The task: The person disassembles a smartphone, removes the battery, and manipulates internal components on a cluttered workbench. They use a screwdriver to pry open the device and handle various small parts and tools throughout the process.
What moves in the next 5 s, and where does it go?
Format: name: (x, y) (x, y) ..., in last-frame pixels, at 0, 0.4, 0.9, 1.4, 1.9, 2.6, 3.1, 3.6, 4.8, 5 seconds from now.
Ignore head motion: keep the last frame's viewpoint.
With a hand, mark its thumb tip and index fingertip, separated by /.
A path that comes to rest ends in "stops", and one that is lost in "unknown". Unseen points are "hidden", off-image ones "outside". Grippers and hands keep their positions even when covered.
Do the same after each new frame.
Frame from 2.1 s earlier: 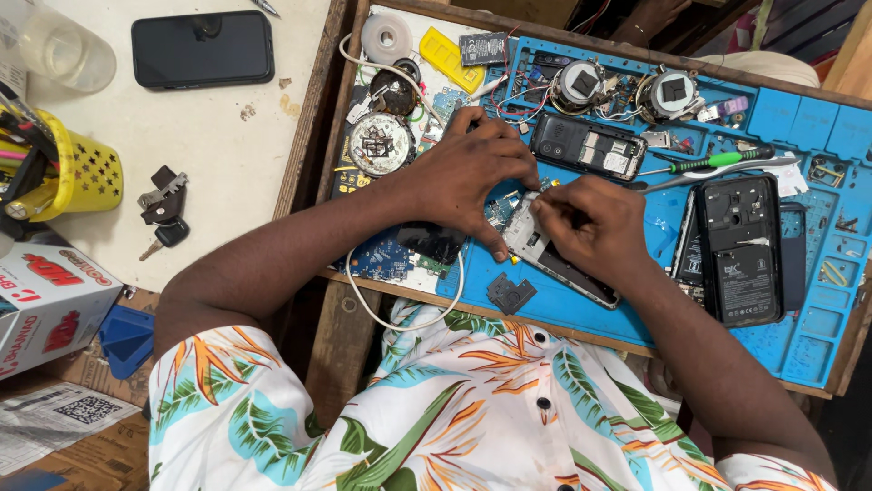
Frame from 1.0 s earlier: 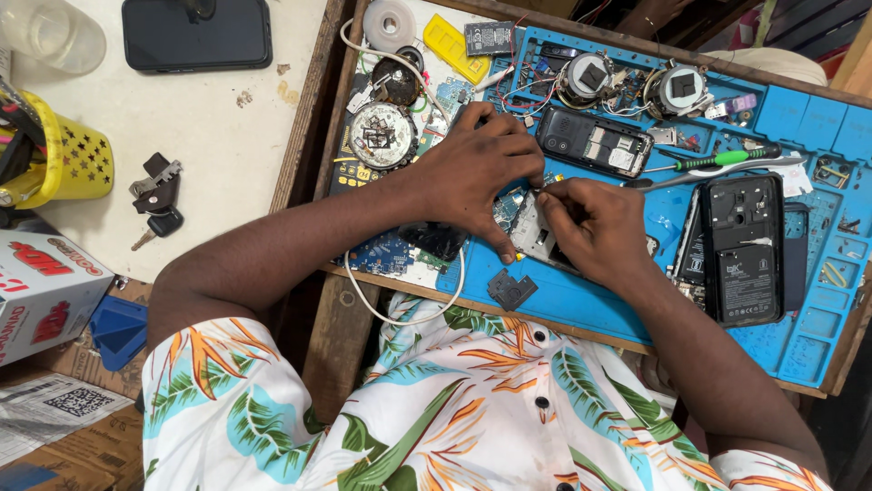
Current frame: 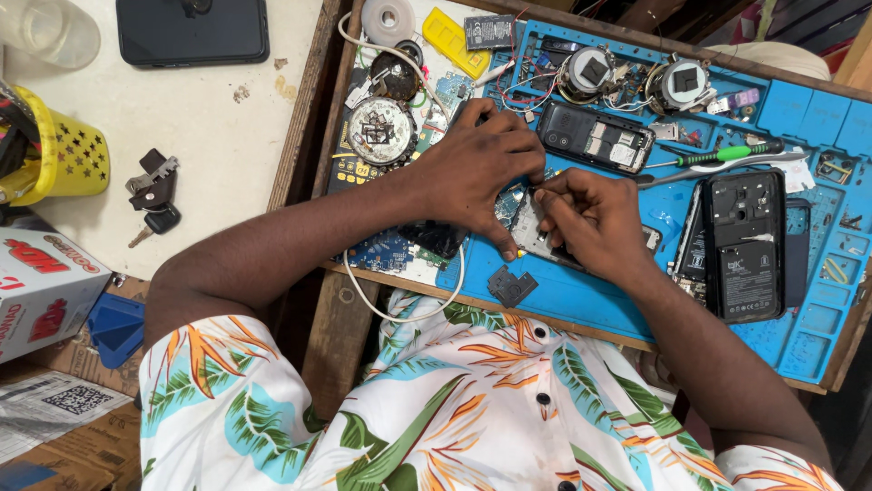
right hand: (542, 194)/(539, 200) (542, 199)/(537, 206) (544, 194)/(541, 201) (544, 194)/(541, 200) (546, 194)/(541, 199) (545, 194)/(541, 200) (545, 194)/(538, 195) (541, 204)/(537, 190) (540, 226)/(526, 209) (540, 228)/(526, 212)

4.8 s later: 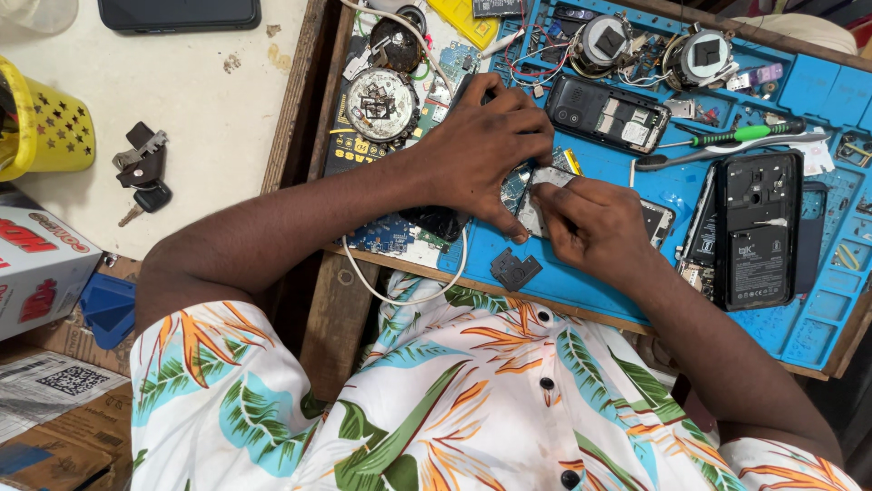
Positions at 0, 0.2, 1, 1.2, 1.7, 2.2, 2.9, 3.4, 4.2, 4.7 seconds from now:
left hand: (520, 251)/(533, 160) (521, 251)/(531, 160) (522, 249)/(531, 160) (520, 250)/(534, 160) (522, 249)/(532, 159) (520, 251)/(534, 158) (520, 248)/(532, 161) (523, 250)/(535, 160) (515, 233)/(551, 152) (509, 194)/(568, 134)
right hand: (547, 209)/(533, 191) (547, 211)/(533, 194) (539, 219)/(532, 210) (543, 204)/(541, 196) (541, 194)/(544, 187) (540, 197)/(541, 187) (530, 230)/(530, 220) (533, 234)/(529, 224) (542, 222)/(537, 210) (591, 175)/(584, 162)

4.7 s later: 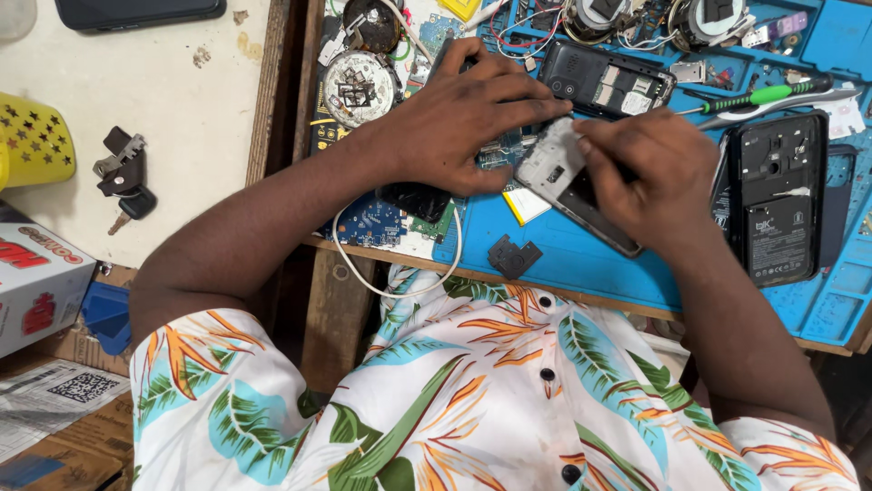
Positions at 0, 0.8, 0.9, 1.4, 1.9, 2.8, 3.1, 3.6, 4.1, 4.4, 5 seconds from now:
silver and black smartphone frame: (593, 187) (575, 187) (576, 187) (574, 193) (575, 191) (576, 197) (583, 196) (584, 196) (583, 204) (581, 207) (574, 206)
left hand: (501, 171)/(561, 103) (498, 133)/(557, 85) (499, 138)/(550, 96) (503, 154)/(540, 125) (504, 154)/(540, 121) (509, 155)/(542, 120) (510, 154)/(542, 123) (510, 150)/(548, 119) (504, 145)/(545, 124) (536, 135)/(537, 121) (536, 125)/(533, 114)
right hand: (587, 147)/(578, 132) (588, 142)/(585, 134) (583, 139)/(580, 129) (542, 152)/(536, 137) (531, 167)/(532, 154) (534, 160)/(535, 144) (537, 156)/(536, 143) (543, 156)/(541, 139) (545, 164)/(543, 153) (541, 158)/(541, 144) (535, 168)/(537, 155)

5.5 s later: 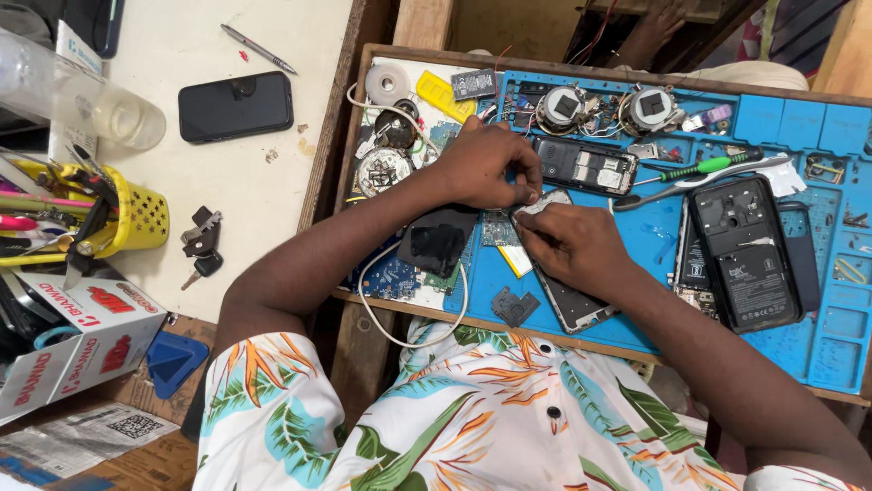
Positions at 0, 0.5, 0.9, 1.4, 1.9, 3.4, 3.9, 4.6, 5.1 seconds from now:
right hand: (523, 235)/(522, 223) (526, 234)/(525, 224) (531, 224)/(535, 219) (524, 233)/(527, 224) (526, 222)/(530, 213) (541, 235)/(524, 214) stops

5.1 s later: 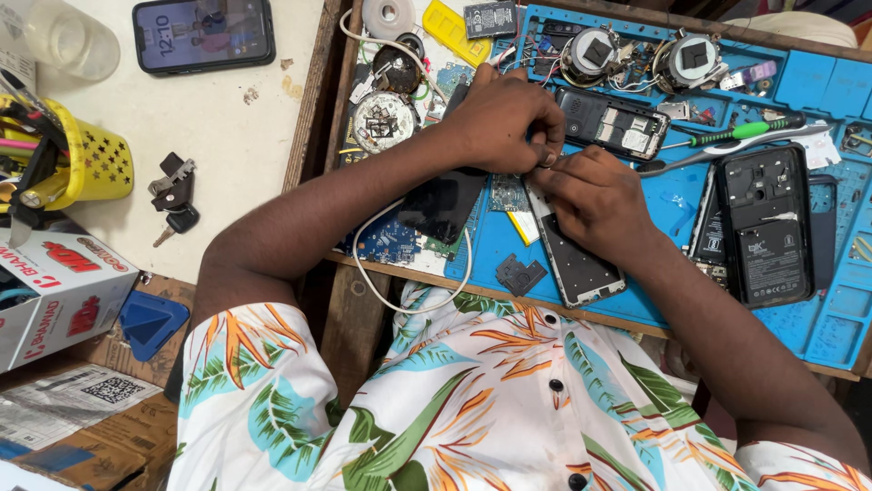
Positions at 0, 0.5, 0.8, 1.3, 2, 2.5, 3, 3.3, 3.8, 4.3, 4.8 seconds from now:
right hand: (552, 194)/(537, 178) (541, 187)/(544, 173) (539, 183)/(546, 171) (539, 182)/(546, 170) (544, 192)/(549, 183) (544, 189)/(548, 180) (546, 193)/(547, 185) (543, 188)/(548, 178) (544, 184)/(550, 175) (549, 188)/(548, 179) (568, 206)/(546, 190)

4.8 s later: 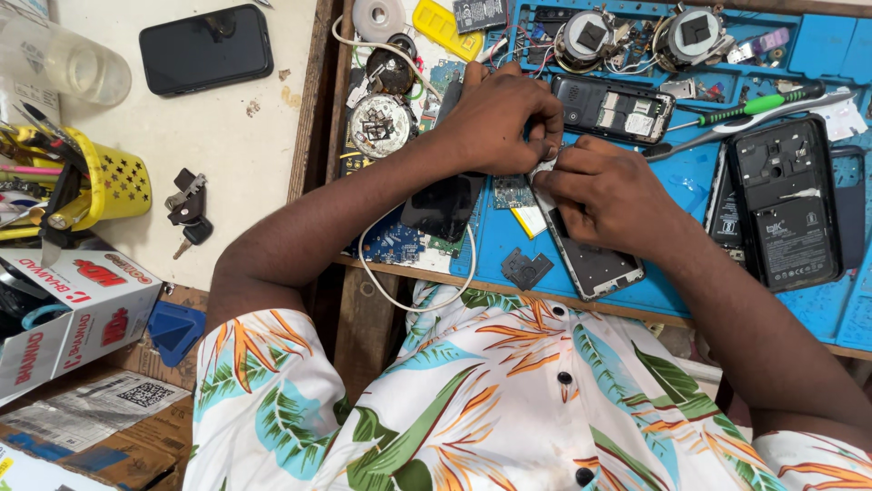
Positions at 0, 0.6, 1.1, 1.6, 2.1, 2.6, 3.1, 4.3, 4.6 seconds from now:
right hand: (566, 201)/(542, 186) (556, 190)/(538, 176) (558, 192)/(542, 183) (546, 190)/(542, 177) (547, 192)/(542, 181) (547, 195)/(540, 183) (554, 198)/(543, 188) (557, 199)/(541, 189) (569, 203)/(543, 193)

